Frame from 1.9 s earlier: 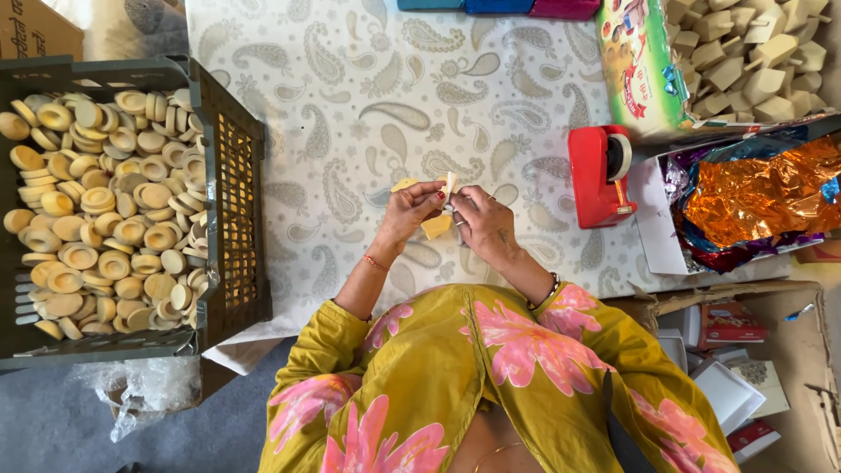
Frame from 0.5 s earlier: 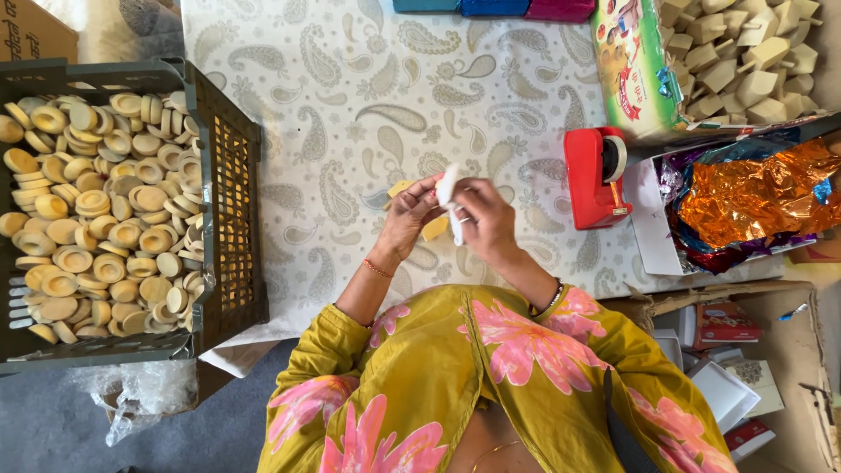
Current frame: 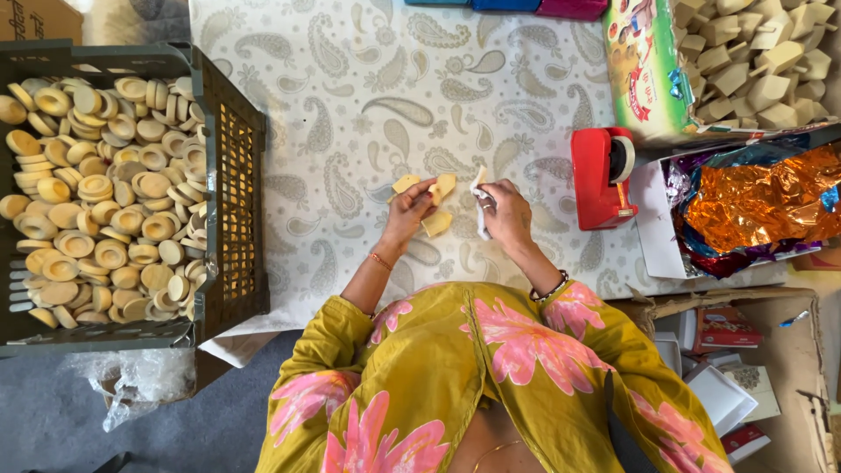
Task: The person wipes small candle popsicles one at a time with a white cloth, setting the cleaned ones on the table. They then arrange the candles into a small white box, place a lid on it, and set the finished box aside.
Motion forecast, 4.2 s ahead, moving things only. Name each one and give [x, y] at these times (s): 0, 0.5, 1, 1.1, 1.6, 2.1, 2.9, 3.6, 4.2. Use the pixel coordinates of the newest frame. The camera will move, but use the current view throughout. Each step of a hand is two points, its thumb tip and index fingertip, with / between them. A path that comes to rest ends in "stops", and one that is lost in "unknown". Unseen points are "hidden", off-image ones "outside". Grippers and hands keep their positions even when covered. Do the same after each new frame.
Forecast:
white cloth: [481, 205] [486, 215] [484, 217] [485, 219] [477, 195] [452, 198] [476, 214] [483, 215] [489, 213]
round cream candle disc: [432, 191] [412, 213] [412, 213] [412, 213] [412, 213] hidden hidden hidden [414, 209]
round cream candle disc: hidden hidden hidden hidden [313, 134] [439, 181] [454, 186] [455, 188] [420, 155]
left hand: [430, 196]/[436, 182] [294, 140]/[306, 141] [194, 160]/[184, 148] [192, 161]/[186, 155] [324, 136]/[309, 143] [429, 178]/[434, 183] [450, 196]/[460, 177] [450, 199]/[460, 178] [417, 209]/[419, 196]
right hand: [480, 196]/[479, 186] [488, 208]/[484, 199] [485, 212]/[482, 203] [485, 212]/[483, 204] [475, 190]/[475, 181] [456, 202]/[452, 186] [466, 200]/[454, 198] [471, 200]/[459, 196] [488, 196]/[479, 191]

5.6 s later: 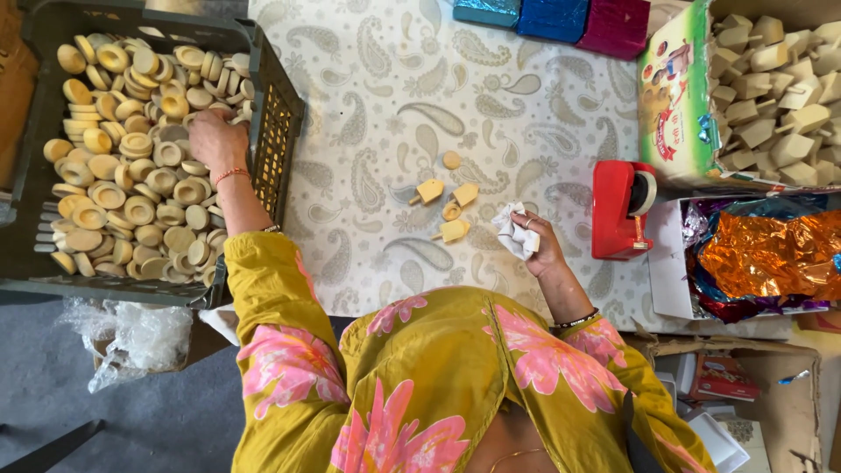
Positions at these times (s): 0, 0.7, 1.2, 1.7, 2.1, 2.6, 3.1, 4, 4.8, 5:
white cloth: [515, 233] [502, 208] [473, 195] [496, 223] [484, 203] [503, 224] [493, 199] [478, 209] [499, 230] [511, 253]
round cream candle disc: hidden [374, 128] [457, 188] [465, 197] [465, 186] [465, 191] [479, 192] [466, 188] [448, 187] [435, 196]
left hand: [240, 125]/[231, 115] [386, 133]/[370, 129] [456, 193]/[459, 182] [466, 208]/[476, 185] [464, 192]/[471, 176] [468, 199]/[477, 178] [485, 202]/[489, 181] [466, 195]/[475, 182] [448, 193]/[456, 178] [432, 203]/[440, 191]
right hand: [517, 215]/[509, 211] [508, 193]/[506, 183] [480, 207]/[479, 191] [485, 207]/[474, 203] [487, 204]/[488, 187] [494, 204]/[479, 198] [502, 196]/[499, 178] [486, 207]/[488, 192] [503, 214]/[496, 213] [510, 244]/[510, 237]

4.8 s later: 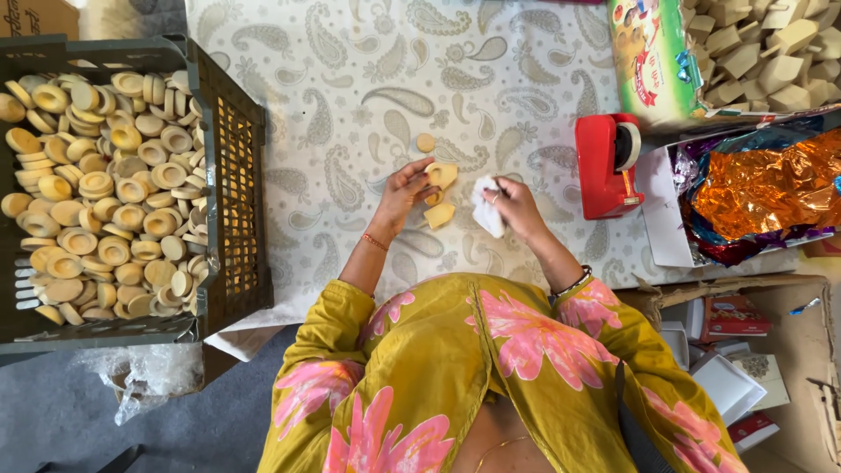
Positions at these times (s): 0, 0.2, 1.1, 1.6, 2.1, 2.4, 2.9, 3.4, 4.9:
white cloth: [488, 208] [505, 228] [561, 231] [641, 250] [651, 248] stops
small white box: [728, 389] [728, 389] [728, 389] [728, 389] [728, 389] [738, 423] [804, 423] [613, 193] [368, 201]
cream popsicle candle: [439, 214] [439, 214] [439, 214] [439, 214] [439, 214] [439, 214] [439, 214] [439, 214] [469, 205]
left hand: [429, 179]/[434, 162] [417, 190]/[423, 177] [391, 210]/[396, 204] [389, 209]/[394, 203] [398, 215]/[402, 209] [394, 216]/[397, 209] [391, 202]/[393, 197] [453, 192]/[455, 179] [344, 220]/[330, 214]
right hand: [487, 192]/[480, 191] [501, 220]/[501, 212] [572, 245]/[566, 226] [630, 272]/[654, 255] [705, 394]/[707, 396] [668, 390]/[679, 391] [741, 399]/[756, 399] [577, 238]/[572, 223] [474, 215]/[459, 195]

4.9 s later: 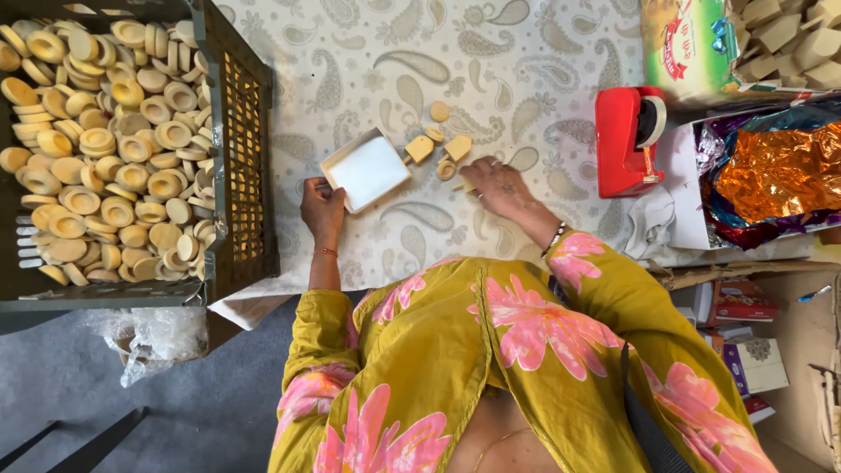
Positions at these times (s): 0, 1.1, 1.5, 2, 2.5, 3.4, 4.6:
small white box: [365, 171] [426, 177] [451, 181] stops
round cream candle disc: [439, 112] [439, 112] [439, 112] [439, 112] [439, 112] [439, 112] [466, 117]
round cream candle disc: [435, 134] [500, 135] [526, 135] [518, 132] [459, 138] [423, 173] [424, 172]
cream popsicle candle: [459, 147] [507, 134] [514, 138] [524, 145] [534, 151] stops
cream popsicle candle: [470, 181] hidden hidden [539, 175] stops
left hand: [341, 191]/[327, 183] [398, 189]/[387, 178] [420, 184]/[413, 177] stops
right hand: [474, 191]/[460, 170] [497, 172]/[491, 160] [527, 154]/[523, 137] [512, 135]/[521, 124] [459, 136]/[470, 125] [445, 181]/[428, 162] [470, 133]/[460, 118]

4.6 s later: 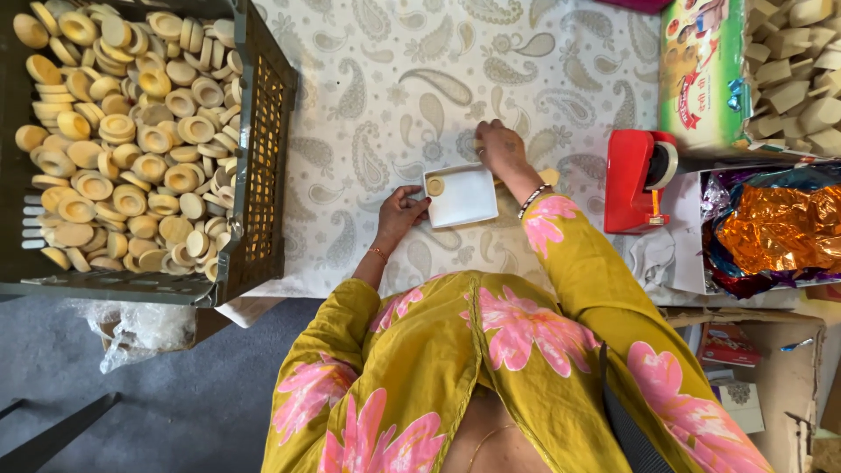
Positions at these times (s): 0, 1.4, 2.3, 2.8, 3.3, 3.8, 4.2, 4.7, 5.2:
round cream candle disc: [481, 134] [453, 184] stops
round cream candle disc: [526, 192] [526, 192] [521, 191] [504, 181] [475, 182] stops
left hand: [427, 200]/[421, 189] [424, 199]/[418, 190] [425, 198]/[419, 190] [425, 198]/[419, 189] [426, 197]/[420, 189] [449, 198]/[443, 162] [455, 193]/[462, 161] [454, 189]/[458, 177] [433, 191]/[434, 167]
right hand: [483, 150]/[475, 135] [463, 193]/[463, 188] [533, 194]/[526, 183] [518, 179]/[517, 175] [485, 178]/[484, 175] [481, 193]/[481, 166] [480, 193]/[478, 170] stops

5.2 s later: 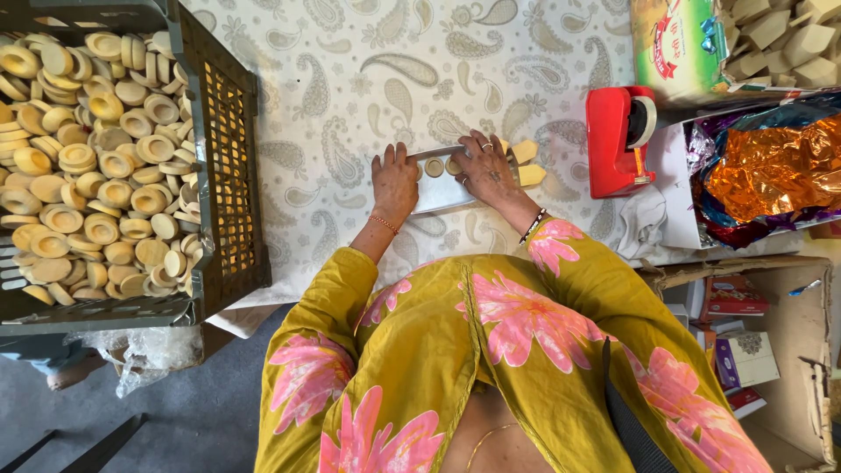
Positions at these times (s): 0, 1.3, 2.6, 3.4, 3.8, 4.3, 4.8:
cream popsicle candle: [491, 152] [491, 152] [491, 152] [491, 152] [491, 151] [491, 149] [451, 162]
cream popsicle candle: [526, 151] [524, 151] [449, 167] [447, 163] [454, 167] stops
left hand: [410, 183]/[408, 159] [407, 181]/[399, 172] [404, 185]/[399, 173] [403, 184]/[398, 173] [403, 183]/[398, 172] [403, 183]/[398, 171] [430, 174]/[433, 164]
right hand: [460, 181]/[456, 161] [511, 149]/[536, 139] [449, 180]/[452, 154] [450, 177]/[454, 148] [468, 157]/[467, 138] [498, 164]/[493, 138] [476, 180]/[456, 159]

